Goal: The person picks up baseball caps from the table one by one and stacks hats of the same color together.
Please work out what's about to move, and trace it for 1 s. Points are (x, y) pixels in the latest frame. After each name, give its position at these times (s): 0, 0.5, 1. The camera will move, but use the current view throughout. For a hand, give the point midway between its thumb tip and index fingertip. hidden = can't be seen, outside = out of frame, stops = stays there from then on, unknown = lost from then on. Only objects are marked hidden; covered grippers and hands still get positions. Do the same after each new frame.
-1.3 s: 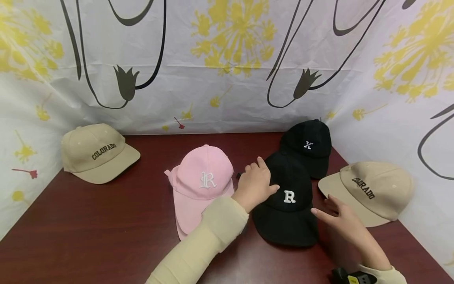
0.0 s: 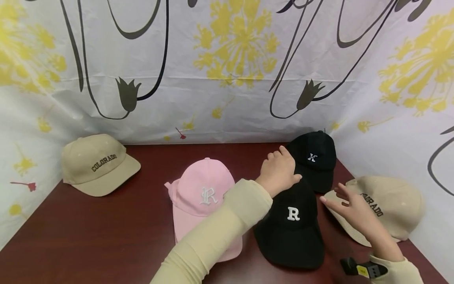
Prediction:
left hand: (296, 162) (301, 151) (298, 145)
right hand: (335, 190) (333, 169) (334, 159)

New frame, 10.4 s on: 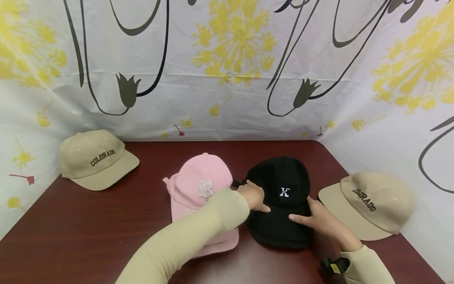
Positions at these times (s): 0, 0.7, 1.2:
left hand: (266, 200) (277, 194) unknown
right hand: (299, 205) (329, 207) unknown

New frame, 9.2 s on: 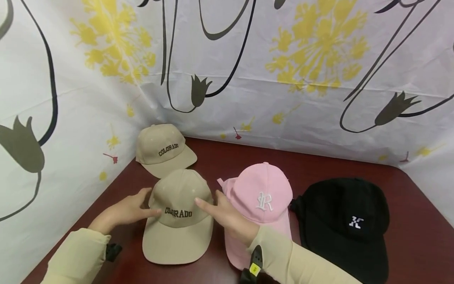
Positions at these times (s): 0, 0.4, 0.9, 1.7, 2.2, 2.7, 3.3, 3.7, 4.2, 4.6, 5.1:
beige Colorado cap: (165, 149) (165, 149) (165, 149) (165, 149) (164, 148) (165, 147) (167, 145) (167, 146) (171, 139) (170, 135) hidden
left hand: (159, 200) (160, 182) (163, 169) (160, 155) (158, 157) (156, 157) (160, 158) (157, 154) (157, 141) (157, 136) unknown
right hand: (212, 194) (213, 179) (201, 148) (194, 142) (189, 150) (190, 153) (191, 155) (191, 149) (193, 142) (191, 137) unknown

